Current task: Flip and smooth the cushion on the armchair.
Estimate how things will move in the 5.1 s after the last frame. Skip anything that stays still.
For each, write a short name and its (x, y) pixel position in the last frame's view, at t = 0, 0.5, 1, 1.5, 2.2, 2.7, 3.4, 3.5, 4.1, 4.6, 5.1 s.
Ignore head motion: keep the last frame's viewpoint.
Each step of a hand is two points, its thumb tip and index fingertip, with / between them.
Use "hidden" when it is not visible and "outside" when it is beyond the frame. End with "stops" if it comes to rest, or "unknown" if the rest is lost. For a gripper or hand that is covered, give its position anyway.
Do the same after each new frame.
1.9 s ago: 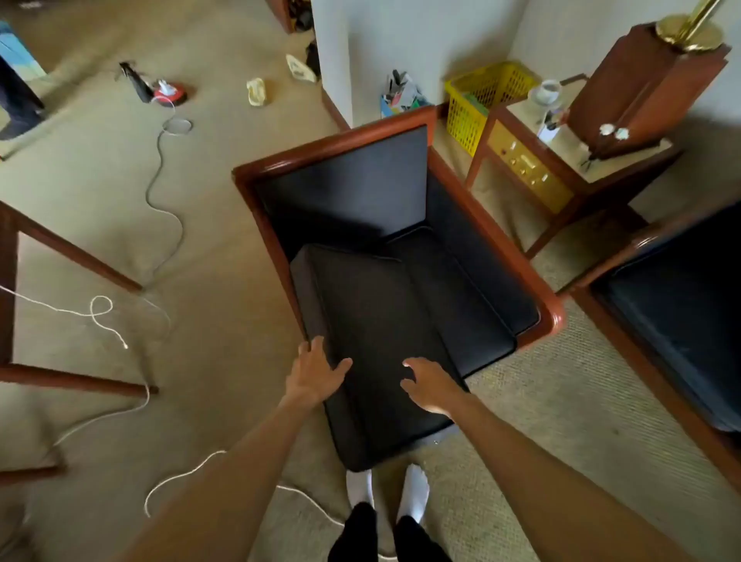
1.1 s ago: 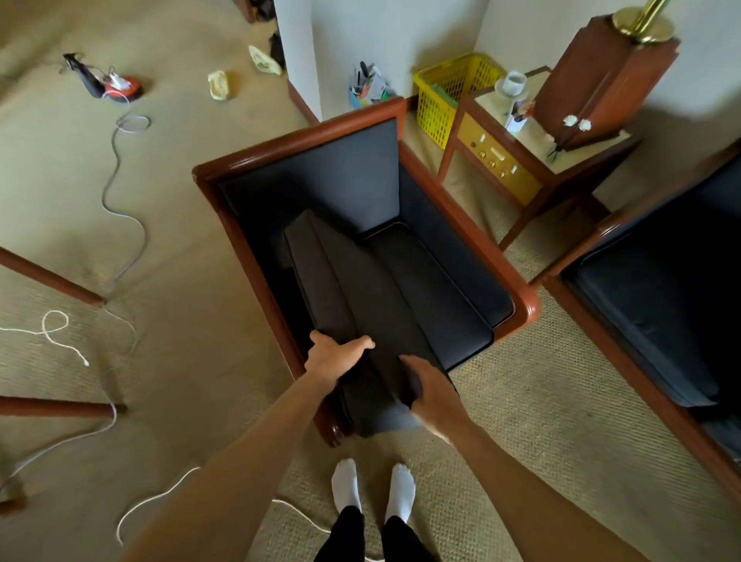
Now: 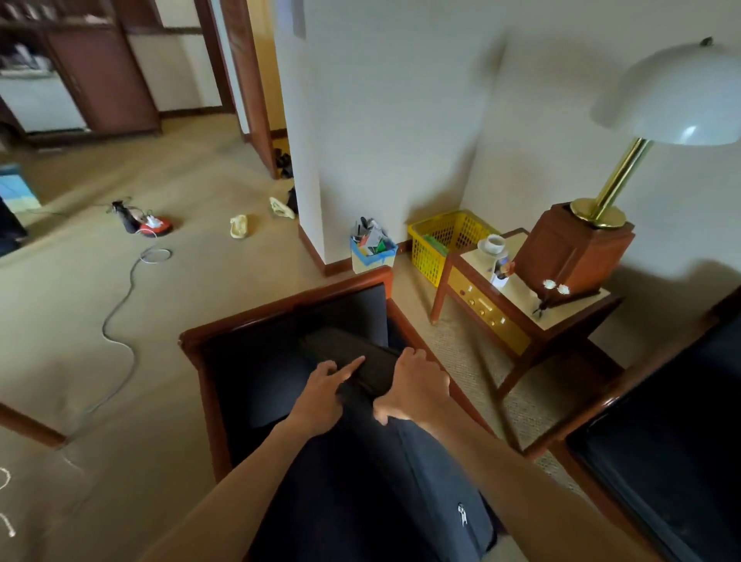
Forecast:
black armchair back cushion: (399, 435) (423, 401) (422, 393) (381, 391) (354, 409) (348, 397) (335, 380) (334, 375) (323, 357) (318, 341) (315, 339)
left hand: (337, 394)/(360, 354) (361, 372)/(372, 330) (374, 383)/(393, 345) (335, 388)/(338, 347) (344, 436)/(331, 389) (313, 436)/(302, 386) (303, 427)/(293, 377) (305, 417)/(297, 369) (295, 402)/(280, 343) (276, 356)/(281, 319) (290, 349)/(282, 319)
right hand: (378, 419)/(408, 366) (403, 384)/(419, 351) (419, 389)/(429, 355) (392, 383)/(374, 343) (396, 410)/(365, 373) (391, 398)/(364, 357) (387, 390)/(361, 351) (384, 387)/(363, 348) (372, 360)/(351, 316) (353, 331)/(350, 296) (346, 334)/(341, 295)

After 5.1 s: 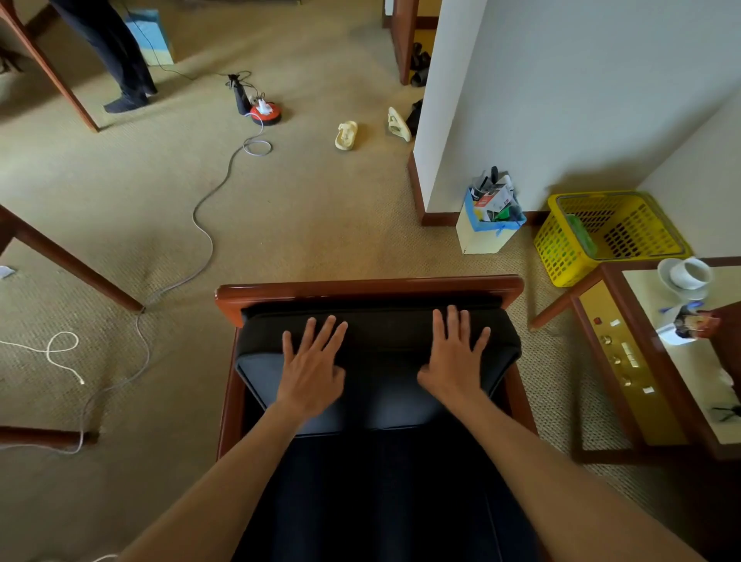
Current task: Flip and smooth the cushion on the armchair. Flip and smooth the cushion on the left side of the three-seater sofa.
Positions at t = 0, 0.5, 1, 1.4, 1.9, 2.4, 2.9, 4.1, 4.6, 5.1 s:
black armchair back cushion: (377, 365) (378, 366) (390, 380) (381, 382) (377, 381) (384, 378) (379, 370) outside hidden hidden
left hand: (339, 365)/(342, 318) (300, 369)/(274, 322) (294, 388)/(305, 337) (304, 401)/(305, 331) (291, 386)/(303, 321) (286, 385)/(300, 331) (345, 390)/(353, 323) outside unknown
right hand: (422, 367)/(436, 307) (454, 389)/(462, 318) (466, 407)/(484, 349) (445, 401)/(458, 328) (445, 391)/(450, 341) (446, 396)/(456, 345) (425, 395)/(413, 324) outside unknown

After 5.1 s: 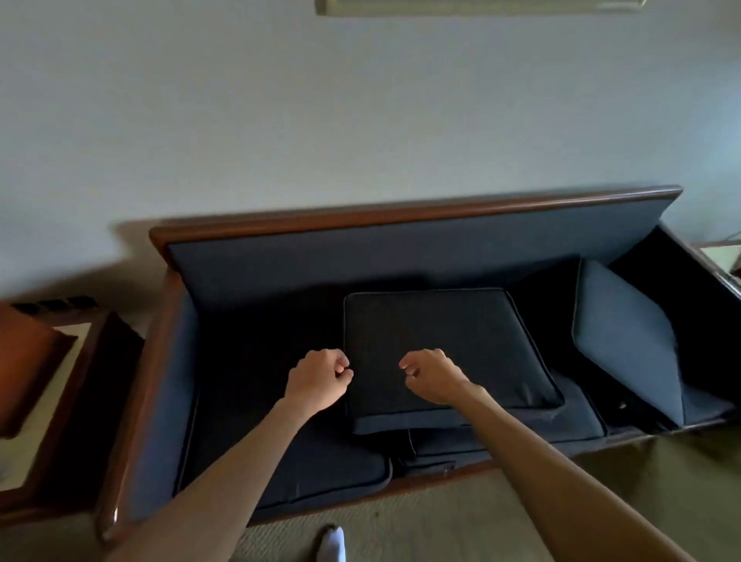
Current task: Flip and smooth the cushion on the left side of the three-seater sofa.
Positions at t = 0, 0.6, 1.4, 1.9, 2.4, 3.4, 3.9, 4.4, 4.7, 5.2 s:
dark sofa back cushion: (446, 353) (446, 353) (428, 324) (420, 299) (331, 276) (274, 293) (266, 331) (267, 321) (270, 318) (273, 314)
left hand: (352, 370)/(350, 364) (448, 433)/(449, 387) (430, 371)/(414, 323) (394, 341)/(378, 293) (304, 319)/(282, 279) (260, 289)/(243, 244) (277, 327)/(274, 285) (243, 335)/(227, 291) (205, 345)/(186, 296) (244, 322)/(226, 271)
right hand: (410, 378)/(399, 366) (493, 383)/(512, 425) (471, 325)/(493, 324) (451, 286)/(458, 230) (304, 273)/(291, 220) (299, 235)/(288, 184) (351, 309)/(342, 267) (335, 309)/(320, 269) (332, 302)/(332, 254) (318, 311)/(319, 258)

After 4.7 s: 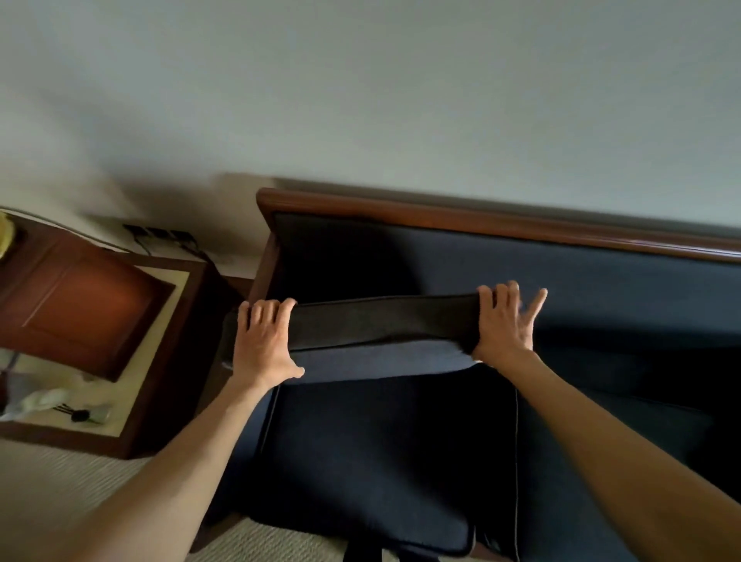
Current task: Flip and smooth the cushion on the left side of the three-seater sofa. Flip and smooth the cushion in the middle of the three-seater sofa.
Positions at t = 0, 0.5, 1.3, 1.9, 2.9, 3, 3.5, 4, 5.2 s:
dark sofa back cushion: (376, 340) (380, 334) (383, 308) (383, 304) (389, 275) (389, 277) (389, 275) (382, 276) (506, 335)
left hand: (302, 379)/(288, 307) (351, 357)/(341, 287) (316, 313)/(338, 264) (323, 298)/(345, 257) (355, 291)/(367, 233) (334, 289)/(346, 231) (399, 253)/(392, 226) (339, 259)/(328, 223) outside/(695, 548)
right hand: (466, 356)/(482, 287) (444, 360)/(462, 287) (442, 320)/(443, 267) (431, 326)/(441, 275) (429, 293)/(432, 243) (433, 292)/(436, 242) (437, 291)/(447, 238) (452, 285)/(446, 239) outside

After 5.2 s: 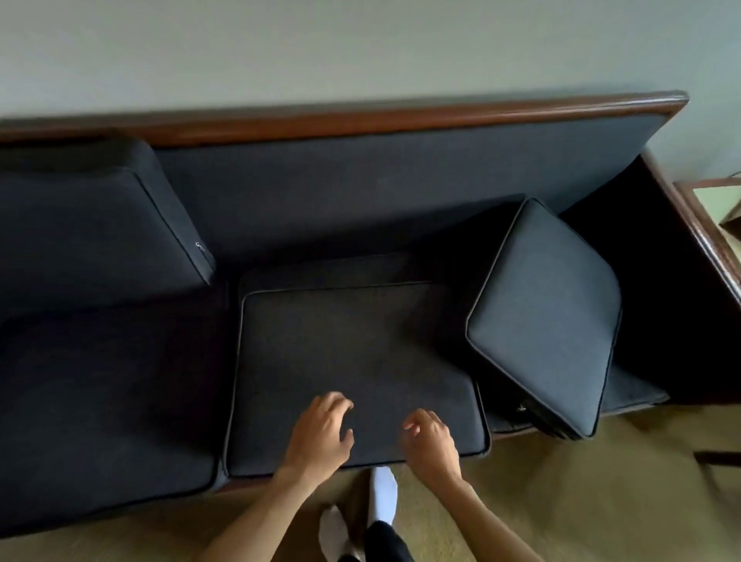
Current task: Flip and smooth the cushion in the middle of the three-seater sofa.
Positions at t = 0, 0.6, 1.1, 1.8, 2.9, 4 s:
dark sofa back cushion: (353, 377) (353, 377) (352, 386) (332, 344) (299, 334) (289, 351)
left hand: (352, 426)/(353, 402) (362, 462)/(355, 412) (367, 488)/(356, 424) (291, 378)/(317, 324) (253, 334)/(260, 272) (195, 334)/(185, 296)
right hand: (408, 433)/(402, 434) (394, 423)/(397, 449) (396, 434)/(389, 443) (369, 440)/(373, 351) (352, 360)/(343, 290) (305, 393)/(275, 305)

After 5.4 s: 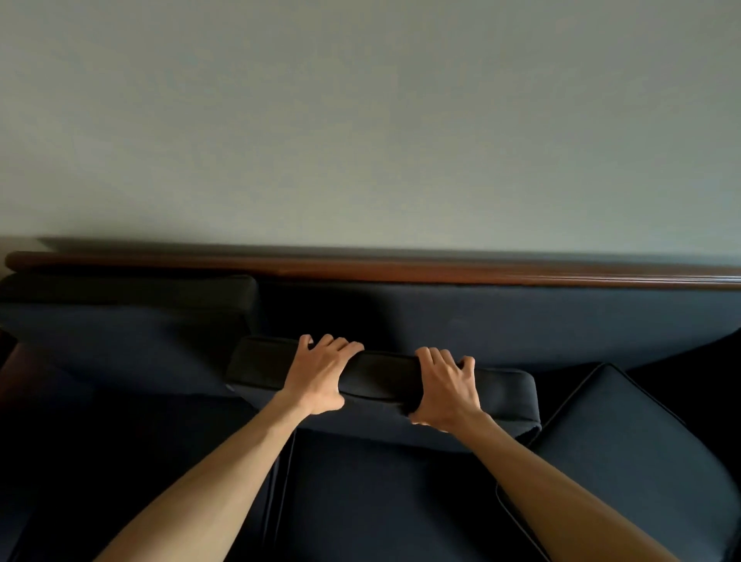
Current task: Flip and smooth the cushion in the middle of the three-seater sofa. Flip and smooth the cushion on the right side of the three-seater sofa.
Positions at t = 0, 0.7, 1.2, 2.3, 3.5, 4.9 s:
dark sofa back cushion: (382, 394) (384, 350) (383, 342) stops
dark sofa back cushion: (637, 469) (637, 469) (637, 469) (637, 469) (606, 495) (675, 512)
left hand: (337, 393)/(361, 344) (344, 334)/(369, 285) (349, 327)/(357, 281) outside/(674, 552) outside outside
right hand: (408, 415)/(417, 361) (412, 362)/(420, 301) (425, 332)/(417, 285) outside/(711, 560) outside outside

